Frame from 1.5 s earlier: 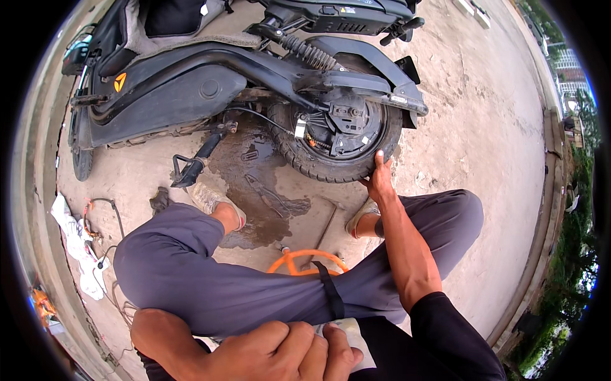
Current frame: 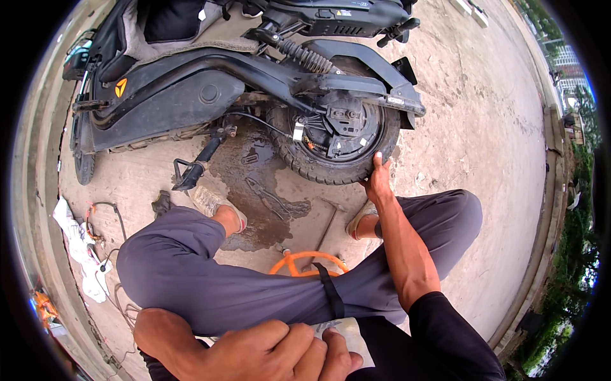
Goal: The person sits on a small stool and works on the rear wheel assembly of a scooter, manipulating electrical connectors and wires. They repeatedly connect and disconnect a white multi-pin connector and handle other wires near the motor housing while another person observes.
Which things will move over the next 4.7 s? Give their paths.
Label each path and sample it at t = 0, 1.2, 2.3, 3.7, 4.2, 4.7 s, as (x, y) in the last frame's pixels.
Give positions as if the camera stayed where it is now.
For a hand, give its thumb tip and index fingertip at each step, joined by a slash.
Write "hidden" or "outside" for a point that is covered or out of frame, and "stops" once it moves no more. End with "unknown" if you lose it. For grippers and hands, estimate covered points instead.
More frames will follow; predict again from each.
left hand: (348, 366)/(324, 341) (350, 283)/(309, 284) (306, 166)/(280, 120) (324, 161)/(288, 123) stops

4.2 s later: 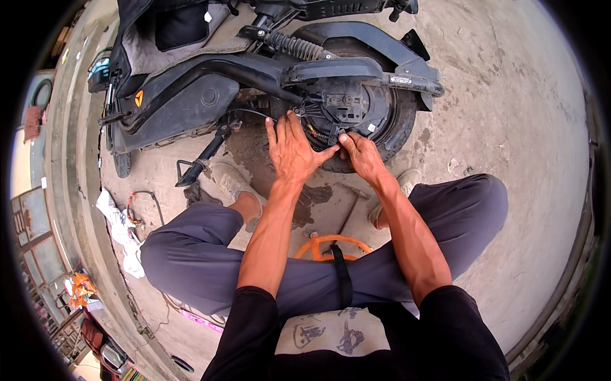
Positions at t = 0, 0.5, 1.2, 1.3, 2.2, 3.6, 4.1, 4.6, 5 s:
left hand: (335, 147)/(291, 112) (334, 147)/(291, 112) (336, 147)/(292, 112) (336, 148)/(291, 112) (314, 149)/(285, 126) (315, 246)/(304, 233) (314, 243)/(303, 230) (320, 239)/(310, 226) (318, 239)/(309, 223)
right hand: (341, 135)/(343, 150) (340, 138)/(342, 148) (341, 135)/(343, 146) (341, 134)/(343, 147) (395, 123)/(388, 132) (385, 134)/(393, 139) (383, 135)/(393, 140) (392, 135)/(403, 139) (387, 132)/(396, 137)

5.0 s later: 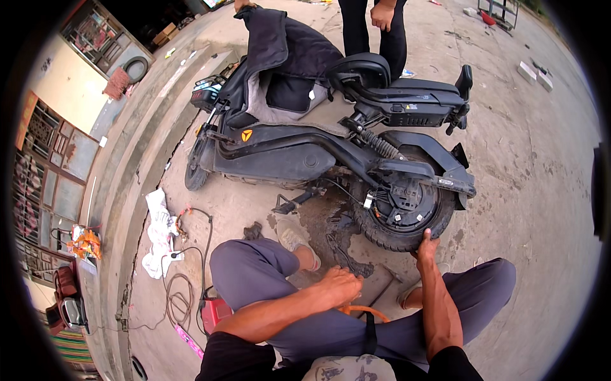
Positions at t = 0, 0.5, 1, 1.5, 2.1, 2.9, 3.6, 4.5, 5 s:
left hand: (357, 297)/(352, 284) (356, 297)/(353, 283) (352, 293)/(346, 280) (354, 286)/(346, 275) (353, 262)/(343, 244) (384, 233)/(363, 195) (383, 229)/(362, 193) (385, 229)/(362, 193) (394, 230)/(367, 194)
right hand: (428, 228)/(435, 235) (426, 228)/(436, 236) (423, 226)/(430, 233) (425, 225)/(429, 232) (429, 222)/(442, 218) (390, 222)/(391, 225) (387, 224)/(388, 229) (389, 223)/(390, 226) (399, 223)/(401, 232)

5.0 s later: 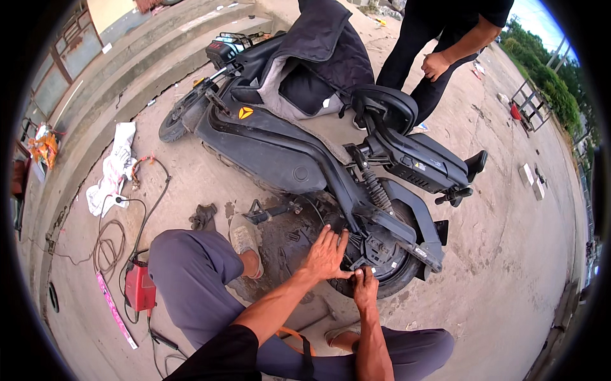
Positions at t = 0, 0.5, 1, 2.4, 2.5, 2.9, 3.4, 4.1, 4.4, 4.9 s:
left hand: (354, 275)/(343, 230) (354, 276)/(346, 232) (349, 272)/(340, 230) (305, 316)/(305, 303) (305, 316)/(304, 303) (308, 318)/(308, 304) (308, 316)/(308, 302) (308, 316)/(308, 302) (309, 314)/(308, 300) (381, 177)/(360, 81)
right hand: (360, 268)/(358, 277) (360, 271)/(358, 276) (354, 266)/(353, 271) (389, 281)/(388, 289) (388, 279)/(387, 288) unknown

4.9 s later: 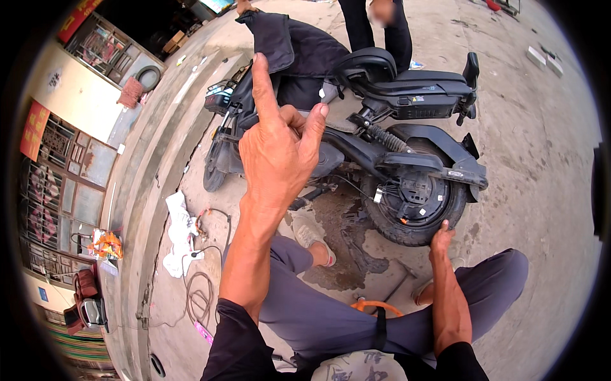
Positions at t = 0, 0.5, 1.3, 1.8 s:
left hand: (327, 121)/(266, 75) (359, 218)/(356, 204) (374, 213)/(365, 210) (363, 225)/(350, 219)
right hand: (445, 219)/(451, 226) (444, 219)/(449, 227) (424, 213)/(431, 208) (410, 218)/(413, 217)

